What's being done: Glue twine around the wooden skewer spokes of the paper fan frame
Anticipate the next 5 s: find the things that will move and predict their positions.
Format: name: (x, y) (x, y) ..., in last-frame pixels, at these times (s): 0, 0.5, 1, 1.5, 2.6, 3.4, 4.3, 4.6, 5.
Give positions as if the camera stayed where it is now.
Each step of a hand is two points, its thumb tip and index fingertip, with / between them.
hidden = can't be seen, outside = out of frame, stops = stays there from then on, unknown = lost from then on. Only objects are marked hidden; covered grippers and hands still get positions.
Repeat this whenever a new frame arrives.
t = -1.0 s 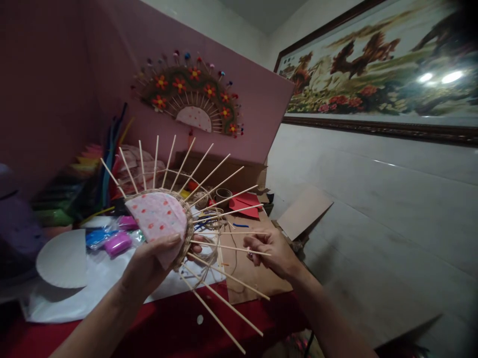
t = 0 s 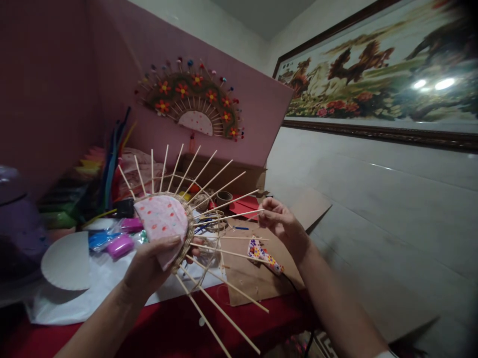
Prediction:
paper fan frame with wooden skewer spokes: (172, 223) (173, 223) (176, 223) (178, 226) (183, 230) (177, 225) (178, 225) (178, 226) (186, 229)
floral hot glue gun: (264, 255) (264, 255) (264, 255) (264, 255) (264, 255) (264, 255) (260, 252) (298, 228) (273, 241)
jute twine: (226, 221) (230, 216) (232, 217) (223, 218) (226, 219) (225, 227) (222, 234) (225, 232) (231, 234)
left hand: (182, 240)/(190, 234) (182, 239)/(192, 227) (186, 242)/(195, 236) (187, 244)/(196, 236) (191, 251)/(203, 245) (187, 241)/(195, 225) (189, 240)/(195, 228) (194, 242)/(194, 243) (200, 247)/(202, 244)
right hand: (265, 214)/(265, 208) (265, 200)/(271, 191) (259, 189)/(260, 183) (236, 197)/(237, 201) (230, 200)/(233, 204) (250, 220)/(249, 229) (262, 256)/(261, 247) (288, 233)/(291, 234) (271, 260)/(268, 256)

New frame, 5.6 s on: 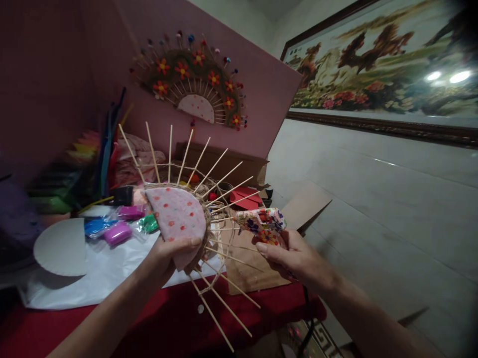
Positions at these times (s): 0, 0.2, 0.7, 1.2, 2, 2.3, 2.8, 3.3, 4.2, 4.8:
floral hot glue gun: (265, 226) (265, 225) (263, 225) (263, 225) (264, 224) (265, 226) (267, 224) (272, 223) (253, 240) (252, 243)
left hand: (200, 240)/(202, 236) (200, 241)/(202, 237) (200, 242)/(203, 237) (200, 243)/(203, 239) (200, 242)/(205, 239) (200, 241)/(204, 238) (199, 241)/(203, 241) (198, 238)/(199, 238) (193, 236)/(193, 239) (193, 243)/(204, 245)
right hand: (257, 243)/(266, 251) (255, 242)/(269, 253) (255, 242)/(272, 252) (256, 242)/(270, 252) (254, 242)/(268, 249) (256, 244)/(273, 255) (257, 241)/(270, 246) (264, 241)/(263, 241) (251, 247)/(252, 237) (240, 223)/(233, 207)

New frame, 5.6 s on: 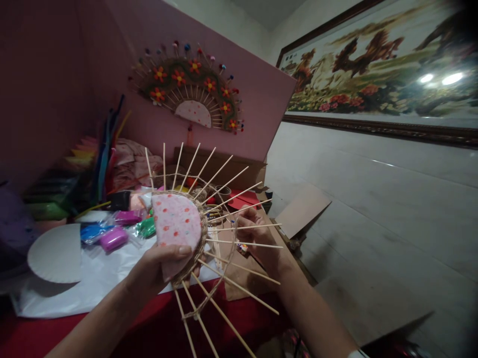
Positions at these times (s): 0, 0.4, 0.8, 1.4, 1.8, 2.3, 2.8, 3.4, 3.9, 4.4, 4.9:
paper fan frame with wooden skewer spokes: (185, 228) (185, 228) (186, 229) (185, 228) (185, 228) (184, 227) (176, 223) (181, 227) (185, 230) (186, 231) (181, 227)
jute twine: (235, 227) (233, 227) (232, 228) (231, 228) (230, 228) (231, 224) (226, 214) (229, 213) (228, 212) (230, 217) (226, 222)
left hand: (191, 250)/(200, 252) (192, 251)/(200, 252) (191, 250)/(199, 249) (192, 249)/(198, 246) (191, 250)/(198, 246) (189, 251)/(198, 251) (181, 242)/(187, 244) (185, 246)/(194, 248) (187, 253)/(198, 251) (189, 252)/(201, 245) (189, 245)/(196, 244)
right hand: (236, 219)/(242, 220) (234, 221)/(240, 223) (233, 220)/(238, 223) (229, 220)/(235, 223) (228, 220)/(231, 223) (234, 213)/(236, 214) (253, 193)/(255, 186) (261, 183)/(264, 178) (229, 200)/(231, 197) (237, 206)/(233, 203) (249, 257)/(250, 242)

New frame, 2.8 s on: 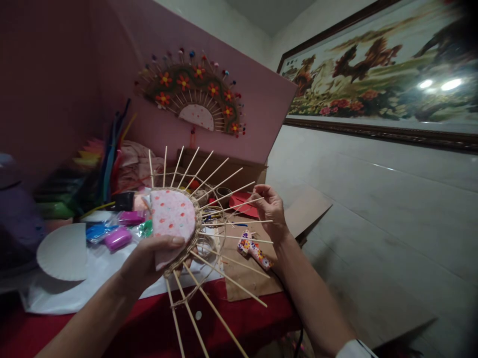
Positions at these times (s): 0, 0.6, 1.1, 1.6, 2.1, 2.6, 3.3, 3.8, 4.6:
paper fan frame with wooden skewer spokes: (180, 223) (185, 227) (189, 230) (190, 231) (185, 227) (187, 226) (193, 231) stops
floral hot glue gun: (253, 250) (253, 250) (253, 250) (253, 250) (250, 246) (289, 218) (264, 226) stops
jute twine: (228, 215) (231, 215) (230, 214) (232, 218) (229, 223) (228, 223) (233, 227) stops
left hand: (185, 242)/(191, 243) (189, 246)/(197, 247) (191, 252)/(201, 251) (193, 251)/(204, 245) (192, 245)/(200, 244) (195, 248)/(201, 243) (201, 256)/(208, 246) (202, 258)/(209, 252) (201, 259)/(210, 247)
right hand: (254, 195)/(257, 188) (262, 185)/(266, 181) (232, 201)/(233, 199) (239, 208)/(235, 205) (250, 258)/(251, 244) (278, 228)/(282, 232) (254, 237)/(267, 256) stops

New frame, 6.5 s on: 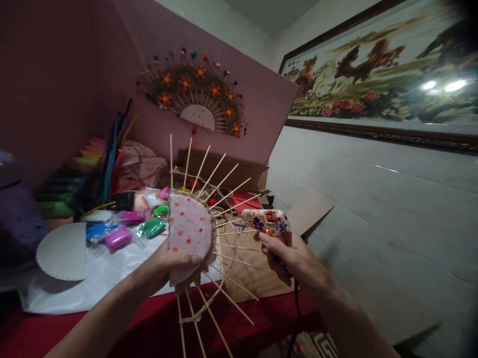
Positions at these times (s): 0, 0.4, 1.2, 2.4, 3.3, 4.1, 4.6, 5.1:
paper fan frame with wooden skewer spokes: (195, 234) (193, 233) (188, 227) (193, 235) stops
floral hot glue gun: (270, 225) (272, 220) hidden (247, 244) stops
left hand: (200, 259)/(208, 249) (197, 256)/(206, 252) (192, 248)/(199, 246) (192, 259)/(205, 259) stops
right hand: (259, 233)/(266, 252) (265, 229)/(259, 237) unknown

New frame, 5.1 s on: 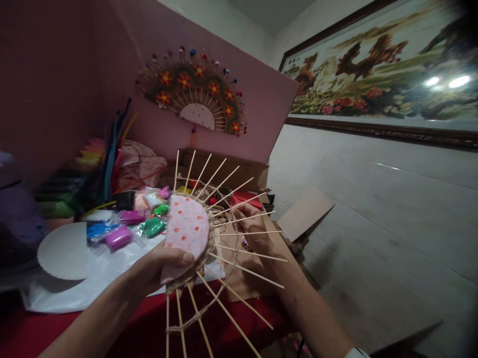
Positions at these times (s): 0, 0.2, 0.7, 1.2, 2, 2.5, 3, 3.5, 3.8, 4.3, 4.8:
paper fan frame with wooden skewer spokes: (193, 235) (193, 234) (191, 233) (191, 233) (196, 241) (197, 242) (198, 242) (191, 234) (191, 233) (195, 235) (200, 245)
floral hot glue gun: (246, 244) (246, 244) (246, 244) (246, 244) (246, 244) (246, 244) (246, 244) (246, 244) (261, 234) (295, 213) hidden
jute twine: (235, 224) (236, 220) (235, 215) (236, 212) (233, 213) (235, 213) (238, 214) (233, 222) (233, 221) (233, 224) (239, 228)
left hand: (192, 259)/(204, 258) (192, 260)/(204, 261) (189, 256)/(199, 261) (188, 257)/(199, 256) (188, 267)/(203, 261) (188, 271)/(204, 261) (190, 270)/(205, 258) (191, 257)/(200, 259) (191, 255)/(200, 254) (196, 260)/(204, 254) (200, 268)/(210, 252)
right hand: (231, 209)/(235, 217) (234, 208)/(234, 210) (247, 193)/(248, 189) (257, 180)/(259, 176) (221, 197)/(224, 195) (225, 199)/(225, 195) (242, 187)/(244, 186) (255, 226)/(260, 226) unknown

